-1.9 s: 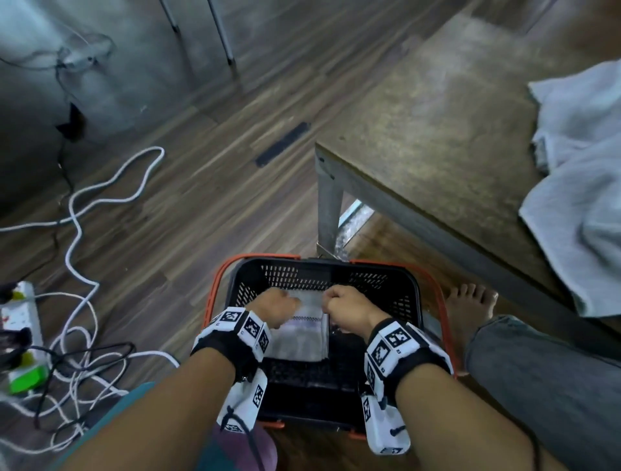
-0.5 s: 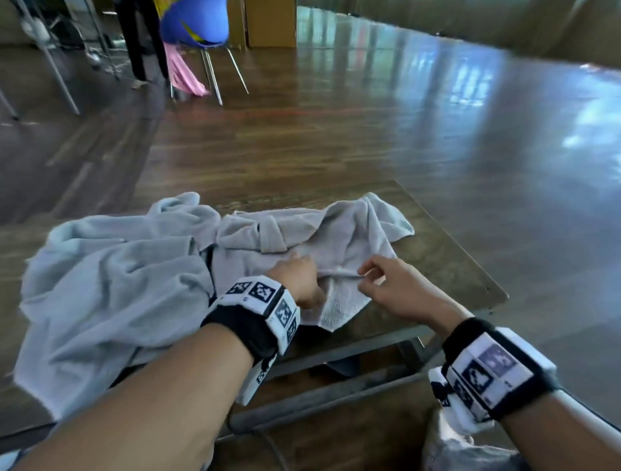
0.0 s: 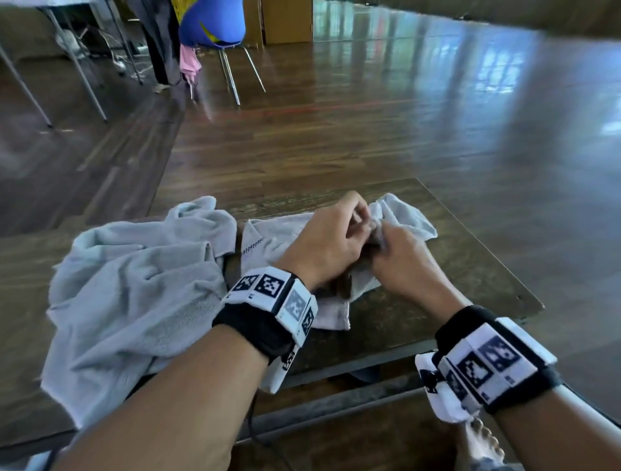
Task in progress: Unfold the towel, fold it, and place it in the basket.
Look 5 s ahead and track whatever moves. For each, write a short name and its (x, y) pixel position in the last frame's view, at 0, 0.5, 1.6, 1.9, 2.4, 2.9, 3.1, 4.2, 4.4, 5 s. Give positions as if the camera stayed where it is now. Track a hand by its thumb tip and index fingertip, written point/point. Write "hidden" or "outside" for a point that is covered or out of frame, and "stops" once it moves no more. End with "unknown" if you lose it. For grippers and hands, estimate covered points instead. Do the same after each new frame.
grey towel with checkered stripe: (376, 238) (368, 226) (378, 226) (410, 232) (394, 229) (399, 250) (405, 298) (298, 116) (293, 146) (305, 192)
left hand: (376, 223)/(367, 220) (345, 198)/(350, 225) (360, 194)/(373, 214) (398, 259)/(393, 233) (345, 184)/(319, 212) (319, 214)/(319, 226) (346, 277)/(335, 286) (225, 88)/(231, 87) (225, 122)/(230, 113) (247, 199)/(248, 204)
right hand: (372, 254)/(360, 245) (387, 245)/(429, 182) (368, 254)/(370, 193) (429, 215)/(412, 210) (420, 202)/(419, 219) (493, 216)/(481, 226) (477, 322)/(484, 340) (369, 79)/(374, 92) (361, 102)/(362, 106) (367, 175)/(371, 182)

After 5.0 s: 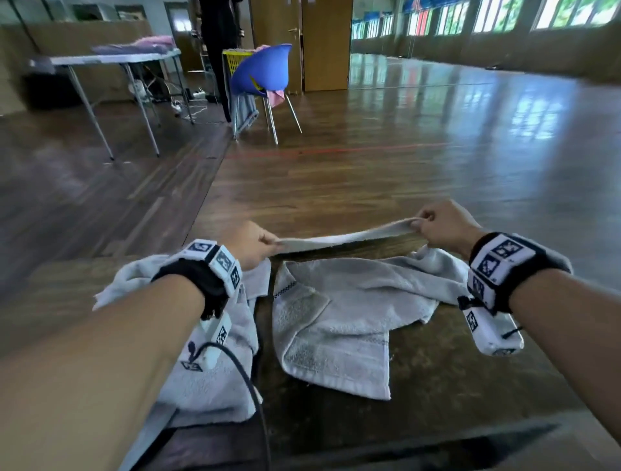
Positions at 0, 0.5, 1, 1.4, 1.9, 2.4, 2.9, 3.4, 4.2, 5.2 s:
grey towel with checkered stripe: (344, 238) (369, 264) (400, 339) (394, 341) (367, 303) (356, 304) (361, 291) (400, 319) (401, 306) (414, 313)
left hand: (285, 243)/(285, 247) (268, 263)/(266, 268) (264, 325)/(253, 338) (269, 307)/(260, 320) (283, 230)/(277, 244) (295, 253)/(288, 255) (291, 268)/(293, 255) (361, 311)/(352, 301) (388, 264)/(384, 269) (420, 276)/(420, 275)
right hand: (410, 223)/(415, 232) (479, 255)/(489, 271) (544, 318)/(553, 343) (506, 292)/(513, 319) (419, 222)/(421, 229) (392, 246)/(395, 248) (415, 238)/(413, 236) (428, 303)/(427, 298) (425, 286)/(422, 279) (425, 275)/(428, 273)

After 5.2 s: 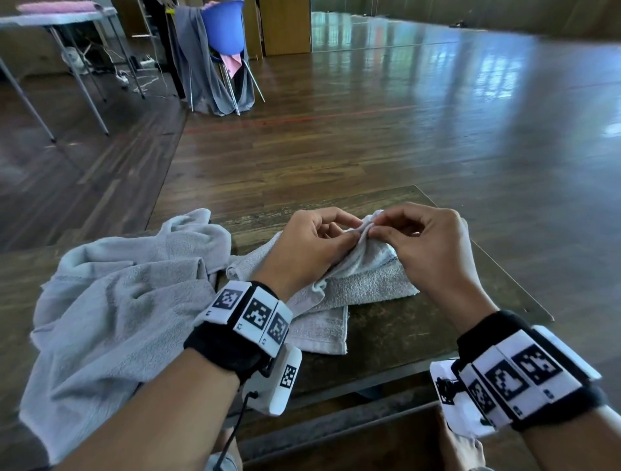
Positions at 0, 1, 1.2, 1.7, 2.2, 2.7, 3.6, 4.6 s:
grey towel with checkered stripe: (361, 267) (368, 269) (363, 263) (334, 255) (328, 263) (325, 259) (330, 323) (333, 244)
left hand: (364, 231)/(365, 231) (374, 243)/(362, 238) (351, 247)/(345, 248) (255, 242)/(253, 258) (217, 246)/(230, 242) (219, 221)/(222, 225) (252, 320)/(241, 322) (243, 256)/(240, 258)
right hand: (370, 230)/(372, 227) (374, 226)/(367, 220) (392, 216)/(387, 208) (434, 195)/(432, 188) (440, 214)/(443, 210) (452, 199)/(446, 194) (400, 289)/(397, 294) (435, 219)/(429, 220)

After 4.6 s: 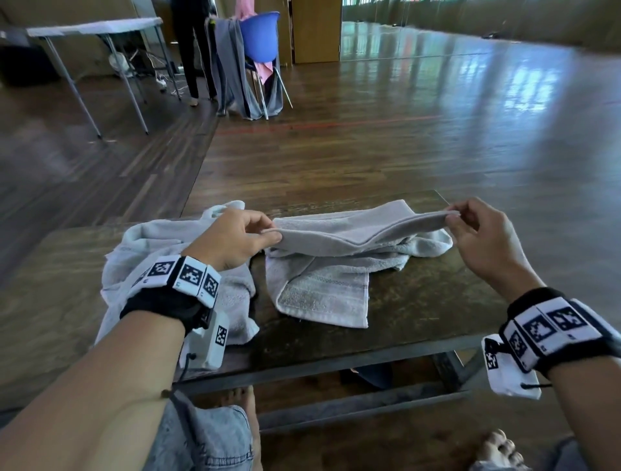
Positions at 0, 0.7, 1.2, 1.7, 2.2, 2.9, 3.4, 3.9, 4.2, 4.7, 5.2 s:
grey towel with checkered stripe: (357, 231) (365, 290) (356, 274) (356, 273) (351, 183) (347, 263) (348, 268) stops
left hand: (280, 236)/(277, 238) (284, 291)/(278, 295) (283, 247)/(280, 258) (286, 245)/(283, 249) (265, 177)/(263, 171) (274, 271)/(251, 280) (267, 280)/(248, 283) (263, 238)/(256, 254) (265, 283)/(258, 287) (291, 263)/(287, 261) (335, 299)/(331, 292)
right hand: (449, 215)/(444, 215) (438, 276)/(442, 283) (426, 223)/(425, 226) (430, 230)/(428, 233) (448, 179)/(449, 171) (422, 278)/(444, 289) (436, 288)/(454, 298) (442, 253)/(431, 261) (435, 297)/(452, 295) (414, 281)/(444, 277) (358, 297)/(361, 290)

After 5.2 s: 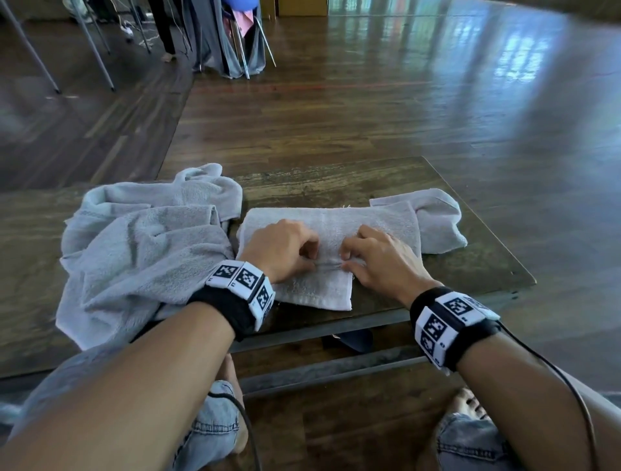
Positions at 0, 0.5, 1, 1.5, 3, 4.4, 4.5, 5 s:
grey towel with checkered stripe: (330, 239) (330, 240) (328, 237) (329, 240) (324, 238) (345, 229) stops
left hand: (317, 268)/(313, 259) (310, 278)/(305, 271) (326, 240)/(321, 218) (327, 252)/(308, 218) (264, 216)/(249, 223) (355, 269)/(348, 246) (350, 270)/(348, 248) (361, 235)/(360, 241)
right hand: (341, 265)/(344, 258) (341, 268)/(345, 267) (331, 240)/(329, 216) (332, 255)/(346, 217) (317, 257)/(324, 222) (362, 233)/(369, 248) (363, 236)/(370, 248) (364, 235)/(366, 244)

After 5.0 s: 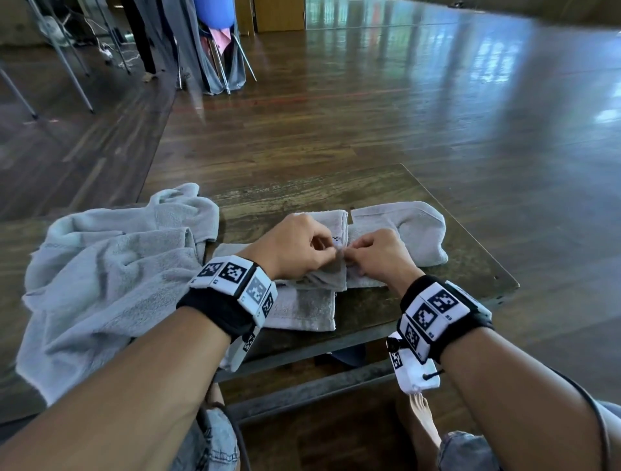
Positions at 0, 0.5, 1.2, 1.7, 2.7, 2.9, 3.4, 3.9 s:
grey towel with checkered stripe: (325, 248) (321, 244) (362, 244) (366, 249) (355, 252) (354, 252) (353, 251) (359, 228)
left hand: (338, 251)/(338, 256) (344, 278)/(340, 277) (356, 246)/(363, 226) (363, 259)/(369, 232) (369, 274)/(342, 226) (366, 280)/(333, 223) (338, 230)/(310, 245) (348, 215)/(342, 210)
right hand: (344, 249)/(347, 258) (332, 244)/(350, 261) (390, 234)/(402, 244) (392, 237)/(402, 248) (360, 243)/(383, 220) (359, 243)/(383, 220) (360, 242)/(383, 218) (361, 221)/(401, 189)

